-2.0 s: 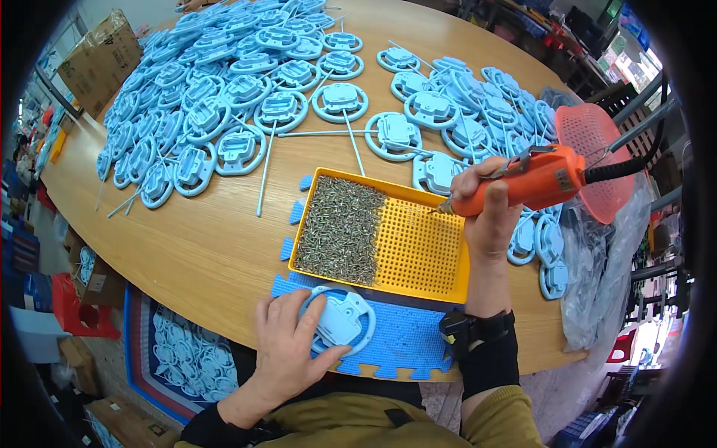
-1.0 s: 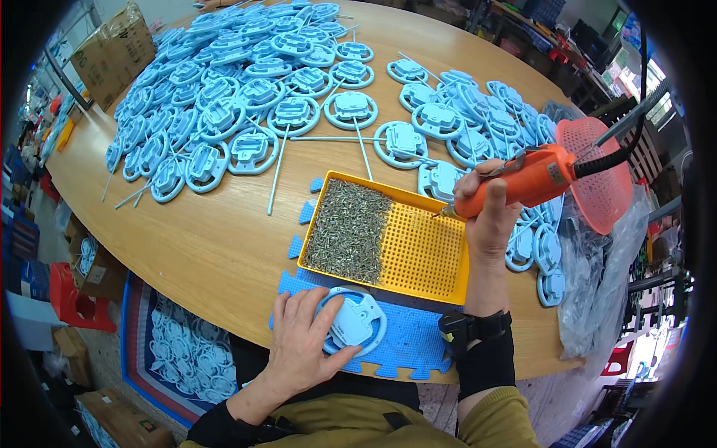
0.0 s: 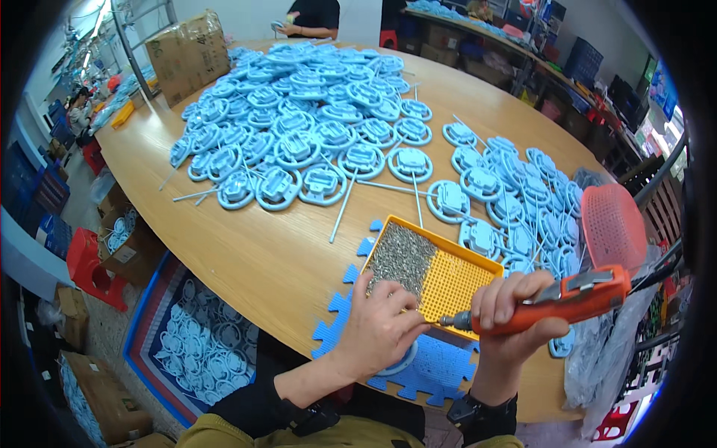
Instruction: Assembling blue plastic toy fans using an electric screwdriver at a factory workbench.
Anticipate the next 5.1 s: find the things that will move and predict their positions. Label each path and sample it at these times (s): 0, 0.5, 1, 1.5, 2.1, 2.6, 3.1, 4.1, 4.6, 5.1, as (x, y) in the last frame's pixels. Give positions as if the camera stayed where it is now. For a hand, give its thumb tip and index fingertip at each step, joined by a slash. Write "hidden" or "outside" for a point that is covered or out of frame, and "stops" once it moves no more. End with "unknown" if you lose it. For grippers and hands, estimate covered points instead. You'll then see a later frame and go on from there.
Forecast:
orange electric screwdriver: (549, 302) (543, 356) (506, 342) (481, 328) (550, 318) (560, 316) (560, 302) (562, 311) (558, 283) (552, 256)
light blue toy wheel with rod: (394, 354) (394, 354) (393, 336) (395, 338) (235, 319) hidden hidden hidden hidden hidden
light blue toy wheel with rod: (410, 164) (410, 164) (410, 164) (410, 164) (410, 164) (410, 164) (414, 159) (334, 258) (306, 281) (306, 281)
left hand: (421, 328)/(421, 320) (411, 354)/(413, 349) (398, 360)/(387, 314) (398, 356)/(395, 318) (240, 334)/(225, 296) (372, 198)/(380, 169) (417, 167)/(404, 144) (333, 286)/(355, 241) (402, 212)/(408, 196) (386, 217)/(387, 210)
right hand: (567, 335)/(521, 287) (532, 393)/(499, 338) (511, 388)/(472, 319) (458, 364)/(437, 316) (543, 345)/(522, 304) (552, 343)/(532, 301) (541, 327)/(526, 287) (555, 319)/(532, 270) (547, 305)/(518, 275) (537, 267)/(518, 242)

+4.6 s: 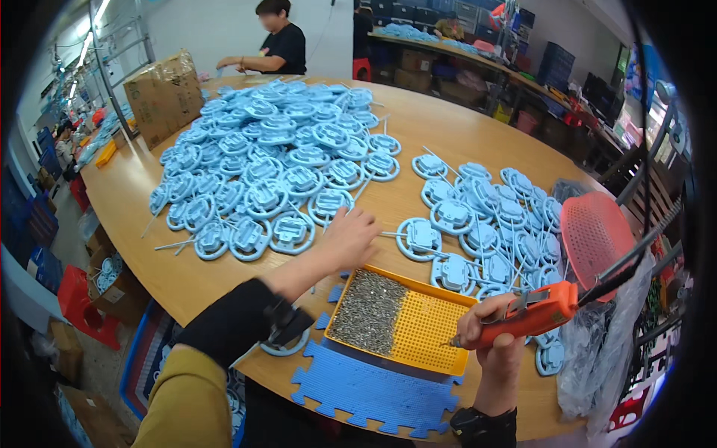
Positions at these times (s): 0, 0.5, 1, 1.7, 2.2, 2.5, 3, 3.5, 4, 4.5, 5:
orange electric screwdriver: (524, 317) (521, 286) (506, 275) (527, 317) (456, 381) (447, 378) (462, 364) (444, 373) (393, 417) (474, 395) (501, 401)
light blue toy wheel with rod: (419, 239) (399, 247) (349, 384) (374, 383) (374, 382) (373, 380) (354, 380) (323, 382) stops
left hand: (371, 251)/(377, 235) (349, 264)/(349, 257) (312, 403)/(310, 395) (384, 396)/(377, 357) (386, 395)/(377, 362) (387, 395)/(377, 362) (364, 392)/(354, 359) (356, 385)/(348, 381) (352, 396)/(342, 390) (275, 319)/(261, 302) (283, 340)/(262, 309)
right hand: (511, 342)/(484, 311) (504, 301)/(487, 275) (485, 281)/(475, 264) (549, 337)/(502, 290) (445, 413)/(422, 358) (424, 410)/(409, 360) (464, 387)/(423, 345) (482, 398)/(411, 352) outside/(355, 395) (502, 425)/(446, 367) (522, 430)/(477, 375)

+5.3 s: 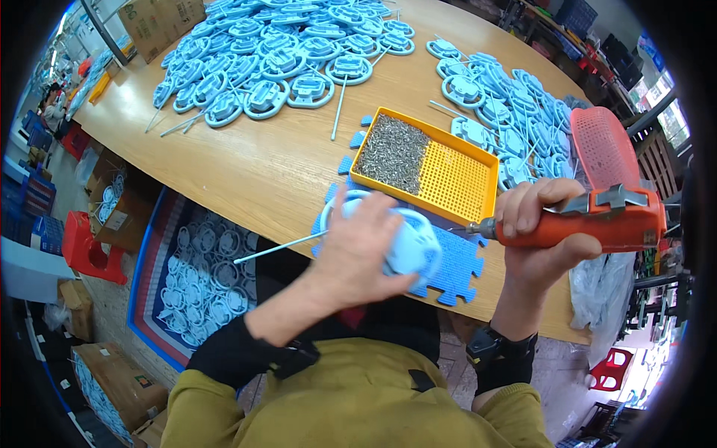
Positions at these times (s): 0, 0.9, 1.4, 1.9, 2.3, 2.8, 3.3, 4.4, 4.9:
orange electric screwdriver: (579, 222) (526, 212) (570, 220) (572, 199) (597, 208) (599, 215) (599, 217) (522, 123) (549, 127)
light blue toy wheel with rod: (408, 246) (418, 254) (342, 271) hidden hidden hidden hidden hidden hidden
light blue toy wheel with rod: (347, 215) (347, 215) (267, 242) hidden hidden hidden hidden hidden hidden
light blue toy wheel with rod: hidden hidden hidden hidden hidden hidden (463, 45) (381, 224) (400, 233)
left hand: (402, 262)/(387, 214) (424, 277)/(414, 233) (341, 293)/(328, 252) (314, 158)/(315, 123) (372, 82)/(368, 70) (496, 102)/(506, 72) (455, 55)/(453, 42) (373, 267)/(366, 206) (398, 270)/(391, 210)
right hand: (599, 263)/(540, 187) (501, 244)/(472, 210) (560, 246)/(520, 206) (573, 215)/(543, 187) (593, 226)/(569, 197) (588, 236)/(571, 198) (590, 236)/(571, 200) (512, 122)/(497, 114) (545, 129)/(521, 113)

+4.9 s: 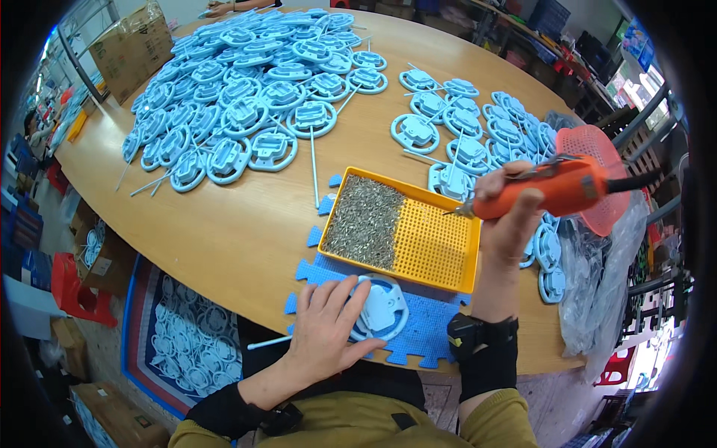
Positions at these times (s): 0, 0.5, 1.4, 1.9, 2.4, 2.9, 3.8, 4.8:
orange electric screwdriver: (541, 190) (490, 285) (530, 336) (534, 354) (522, 304) (487, 295) (563, 275) (613, 269)
left hand: (376, 341)/(364, 285) (385, 324)/(368, 282) (390, 337)/(385, 331) (401, 345)/(391, 341) (390, 326)/(378, 277) (386, 324)/(381, 282) (118, 153)/(227, 77) (444, 122)/(443, 111)
right hand: (537, 199)/(508, 169) (482, 328)/(444, 261) (533, 387)/(469, 323) (528, 397)/(478, 334) (528, 358)/(471, 279) (475, 339)/(436, 276) (553, 323)/(514, 263) (602, 300)/(590, 251)

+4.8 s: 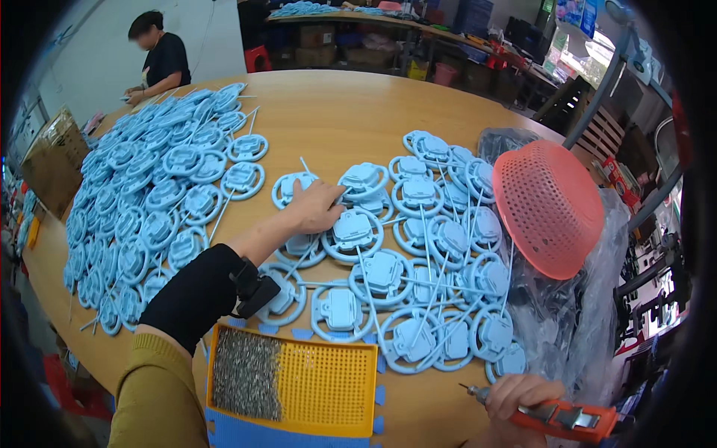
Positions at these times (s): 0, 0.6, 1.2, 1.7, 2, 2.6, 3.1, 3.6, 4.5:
orange electric screwdriver: (557, 418) outside outside outside outside (373, 400) (365, 378) outside outside
light blue toy wheel with rod: hidden (192, 243) (114, 368) (100, 364) (107, 359) (78, 368) outside stops
light blue toy wheel with rod: hidden (226, 146) (179, 410) (174, 403) (154, 367) stops
light blue toy wheel with rod: hidden (221, 191) (182, 429) (180, 425) (174, 420) stops
left hand: (339, 209)/(340, 190) (163, 173)/(182, 155) (152, 417)/(153, 409) (157, 424)/(153, 411) (135, 374)/(115, 344) (97, 377)/(76, 372) outside/(241, 429) outside/(257, 433) outside/(261, 433)
right hand: outside/(526, 398) outside/(477, 435) outside outside/(315, 442) outside/(354, 420) (344, 424)/(335, 357) (338, 400)/(337, 341) outside outside

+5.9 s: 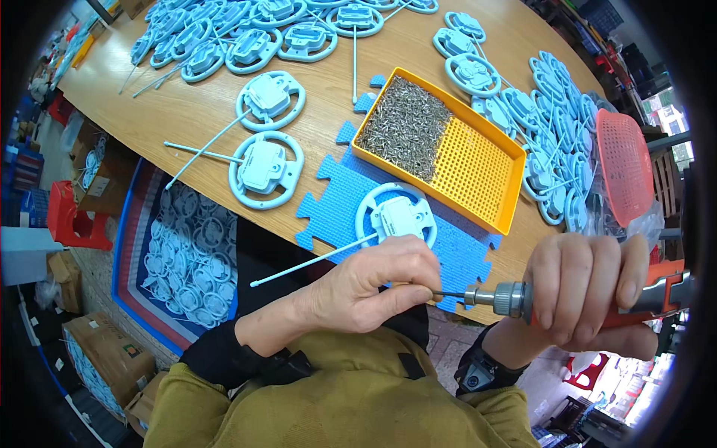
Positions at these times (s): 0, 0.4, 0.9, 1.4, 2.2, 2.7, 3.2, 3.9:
orange electric screwdriver: (616, 300) (569, 231) (559, 217) (555, 184) (627, 249) (637, 191) (604, 153) (569, 121)
light blue toy wheel with rod: (473, 74) (473, 74) (473, 74) (473, 74) (483, 79) (301, 173) (389, 223) (400, 220)
left hand: (423, 298)/(435, 292) (420, 250)/(420, 198) (423, 247)/(422, 206) (404, 253)/(406, 208) (471, 91)/(484, 77) (282, 202)/(293, 173) (364, 258)/(377, 253) (374, 273)/(371, 256)
right hand: (647, 353)/(630, 286) (586, 314)/(532, 197) (572, 294)/(506, 189) (562, 253)/(492, 177) (625, 282)/(599, 222) (643, 254)/(572, 103) (593, 161)/(557, 125) (551, 111)/(537, 102)

